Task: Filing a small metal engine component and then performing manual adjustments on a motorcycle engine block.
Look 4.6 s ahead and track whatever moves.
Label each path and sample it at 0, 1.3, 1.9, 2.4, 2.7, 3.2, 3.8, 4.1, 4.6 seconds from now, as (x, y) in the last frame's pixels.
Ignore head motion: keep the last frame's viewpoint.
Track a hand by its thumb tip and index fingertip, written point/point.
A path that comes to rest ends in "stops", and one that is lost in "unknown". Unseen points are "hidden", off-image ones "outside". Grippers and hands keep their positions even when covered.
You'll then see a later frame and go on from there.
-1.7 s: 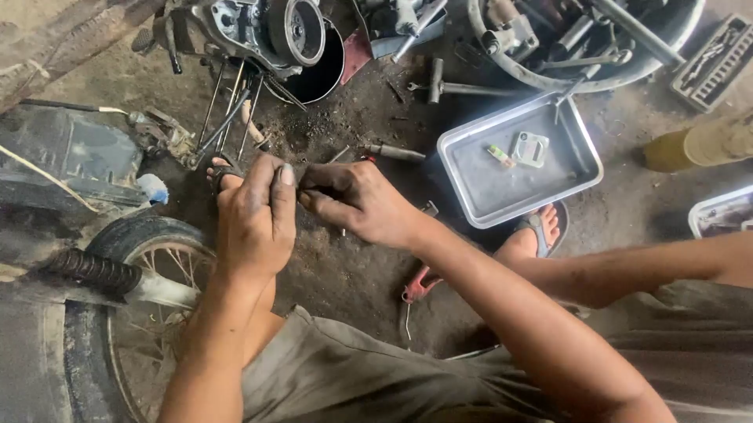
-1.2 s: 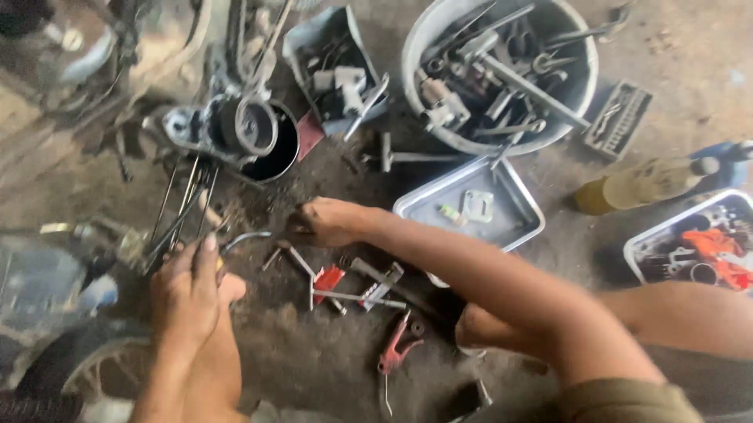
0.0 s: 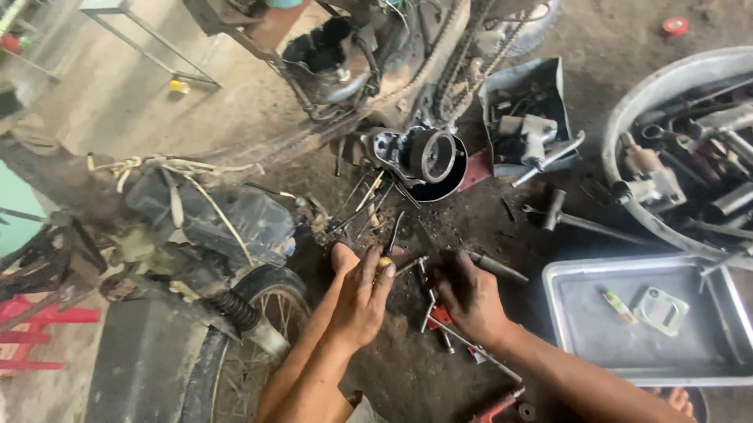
small yellow fuel filter: (385, 264) (396, 273) (394, 280) (392, 283) (393, 284) (389, 288) (392, 288) (390, 287) (401, 289)
short curved black hose: (394, 231) (404, 239) (394, 246) (393, 247) (394, 249) (392, 251) (398, 254) (396, 255) (410, 264)
flat metal saw blade: (451, 280) hidden hidden (486, 360) (493, 364) (488, 367) (482, 372) (486, 368) (516, 309)
left hand: (389, 270)/(380, 247) (406, 281)/(411, 255) (407, 295)/(391, 257) (404, 298)/(388, 259) (402, 297)/(389, 262) (393, 301)/(383, 264) (400, 300)/(389, 265) (398, 298)/(386, 263) (409, 298)/(406, 267)
right hand: (437, 275)/(438, 271) (419, 297)/(403, 264) (412, 302)/(404, 265) (416, 292)/(396, 273) (416, 290)/(399, 286) (412, 301)/(391, 274) (411, 290)/(401, 301) (409, 287)/(407, 304) (438, 262)/(428, 265)

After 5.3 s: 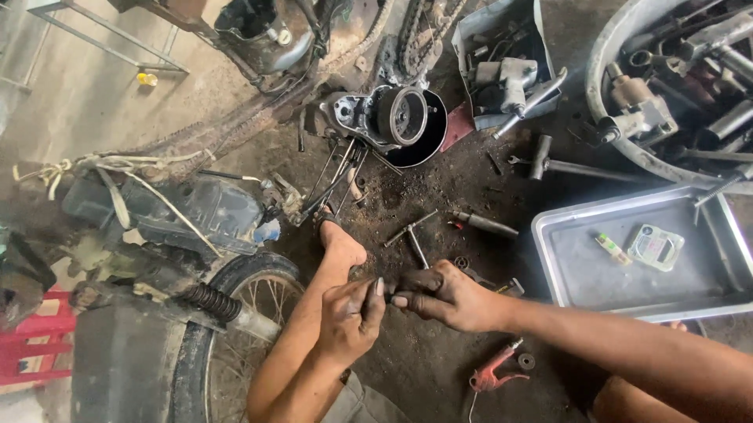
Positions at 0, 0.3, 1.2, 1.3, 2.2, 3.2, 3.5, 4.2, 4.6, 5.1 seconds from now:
short curved black hose: (391, 297) (399, 302) (374, 238) (359, 238) (339, 240) (339, 239) (338, 239) (336, 242) (321, 239) (334, 239)
flat metal saw blade: (463, 272) (459, 273) (451, 322) (450, 328) hidden (426, 312) (425, 315) (409, 314) (398, 320) (382, 313)
left hand: (381, 290)/(381, 297) (381, 287)/(385, 312) (375, 282)/(368, 267) (372, 280)/(366, 263) (341, 270)/(349, 281) (337, 275)/(345, 253) (337, 278)/(338, 249) (337, 278)/(336, 254) (323, 277)/(323, 256) (331, 270)/(331, 255)
right hand: (397, 303)/(410, 310) (439, 327)/(445, 305) (399, 254)/(395, 277) (403, 249)/(401, 249) (380, 302)/(373, 267) (376, 305)/(378, 299) (374, 308)/(375, 304) (370, 300)/(376, 302) (364, 308)/(363, 305) (355, 292)/(348, 277)

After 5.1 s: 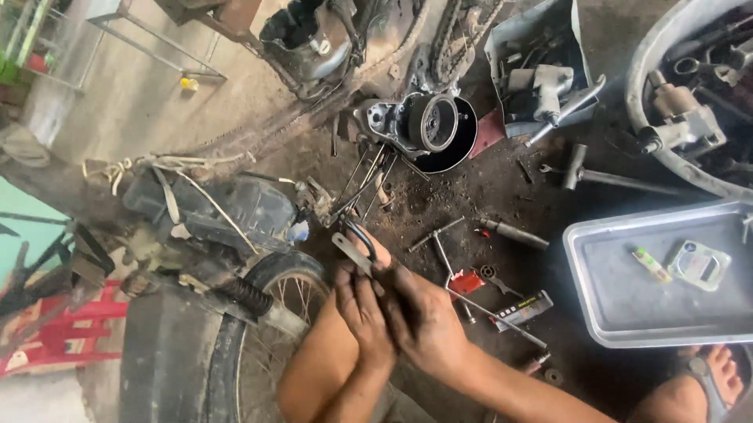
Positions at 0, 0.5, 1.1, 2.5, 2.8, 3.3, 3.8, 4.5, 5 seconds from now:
small yellow fuel filter: hidden hidden hidden hidden (394, 290) hidden hidden hidden (410, 311)
short curved black hose: (366, 241) (378, 238) (367, 237) (407, 254) (409, 256) (404, 292) (464, 342) (468, 356) hidden
flat metal saw blade: (412, 315) (417, 312) (418, 320) (432, 286) (428, 278) (511, 216) (523, 342) (564, 305) (542, 327)
left hand: (362, 271)/(362, 257) (365, 272)/(372, 271) (359, 271)/(368, 252) (382, 267)/(386, 259) (385, 265)/(398, 277) (394, 272)/(390, 304) (456, 317)/(456, 335) (460, 328)/(454, 364) (398, 289)/(420, 308)
right hand: (386, 293)/(380, 278) (389, 293)/(396, 299) (392, 301)/(390, 286) (404, 247)/(422, 267) (408, 250)/(418, 270) (426, 288)/(427, 280) (481, 349)/(495, 337) (480, 341)/(513, 347) (556, 321)/(540, 293)

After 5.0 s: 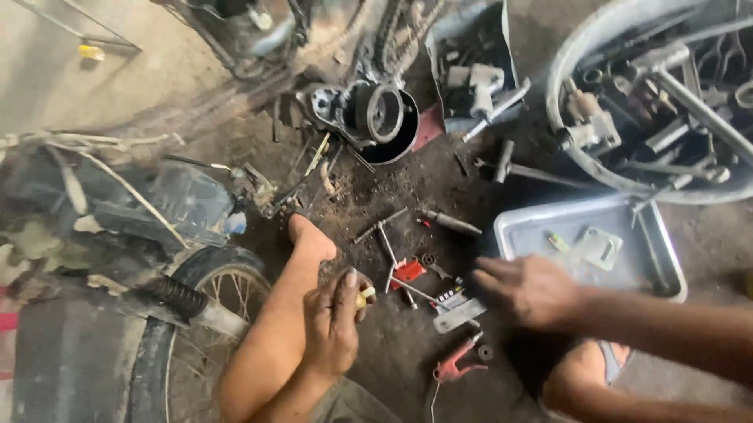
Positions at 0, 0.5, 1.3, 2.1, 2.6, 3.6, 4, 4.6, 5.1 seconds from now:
small yellow fuel filter: (362, 297) (370, 271) (343, 234) (309, 174) (298, 178) (293, 188) (293, 194) stops
flat metal saw blade: (476, 307) (437, 325) (384, 348) stops
left hand: (350, 276)/(371, 294) (362, 257)/(374, 254) (342, 216)/(334, 218) (304, 158)/(305, 147) (287, 168)/(282, 164) (292, 167)/(281, 172) (296, 169)/(282, 179) (289, 168)/(280, 175) (295, 173)/(279, 179)
right hand: (492, 299)/(479, 274) (408, 332)/(412, 322) (339, 207)/(341, 228) (314, 175)/(303, 162) (308, 176)/(295, 167) (305, 187)/(294, 178) (306, 191)/(293, 182) stops

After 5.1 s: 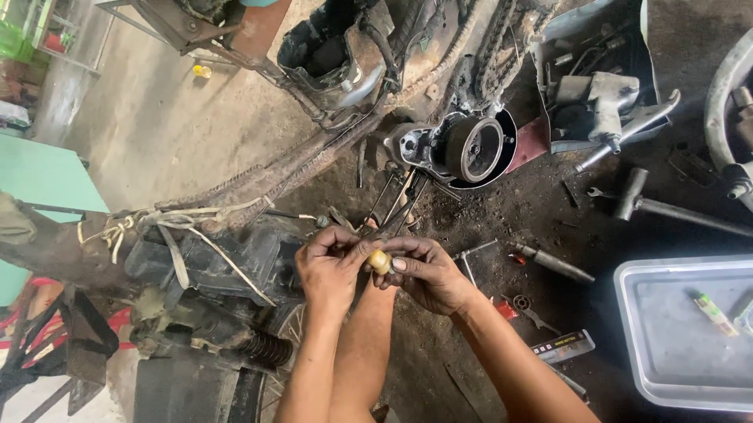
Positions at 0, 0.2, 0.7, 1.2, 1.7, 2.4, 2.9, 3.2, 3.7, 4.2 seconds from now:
small yellow fuel filter: (380, 261) (380, 264) (377, 255) (386, 260) (384, 259) (378, 258) (404, 215) (402, 199) (394, 194) (392, 190)
grey fuel hose: hidden hidden hidden hidden hidden hidden (366, 159) (374, 145) (372, 145) (370, 151)
left hand: (377, 237)/(361, 243) (377, 238)/(359, 247) (386, 254)/(364, 243) (369, 265)/(365, 246) (366, 260)/(366, 249) (356, 247)/(353, 239) (351, 172)/(357, 176) (381, 156)/(382, 172) (385, 162)/(383, 166) (379, 168)/(384, 172)
right hand: (394, 261)/(378, 248) (392, 266)/(376, 249) (395, 266)/(383, 247) (401, 269)/(384, 249) (397, 271)/(387, 246) (390, 273)/(384, 248) (403, 224)/(404, 206) (392, 209)/(403, 192) (386, 202)/(397, 193) (379, 198)/(391, 191)

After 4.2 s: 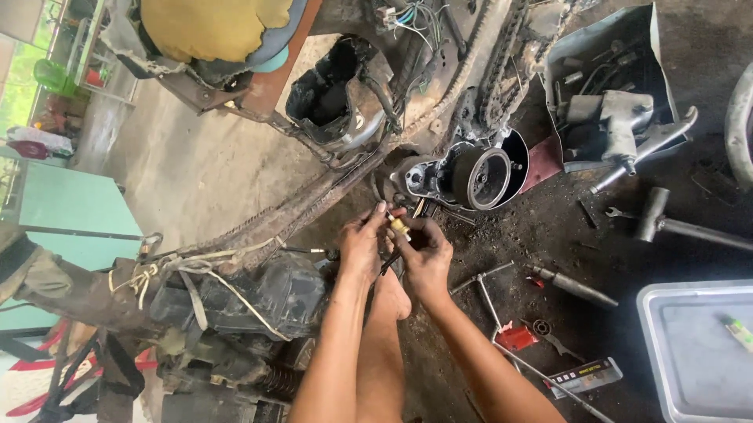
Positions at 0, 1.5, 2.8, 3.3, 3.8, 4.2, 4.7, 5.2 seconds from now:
grey fuel hose: (375, 188) (375, 204) (375, 190) (376, 187) (381, 185) stops
black carburetor hose: (389, 261) (404, 262) (385, 271) (388, 265) (381, 243) stops
left hand: (384, 204)/(390, 206) (412, 267)/(406, 257) (394, 256)/(398, 254) (390, 253)/(390, 248) (384, 244)/(375, 235) (385, 239)/(375, 228) (382, 239)/(372, 232) (385, 235)/(373, 226)
right hand: (385, 234)/(396, 226) (382, 231)/(383, 224) (375, 221)/(381, 209) (378, 221)/(383, 211) (386, 223)/(390, 209) (383, 221)/(386, 207) stops

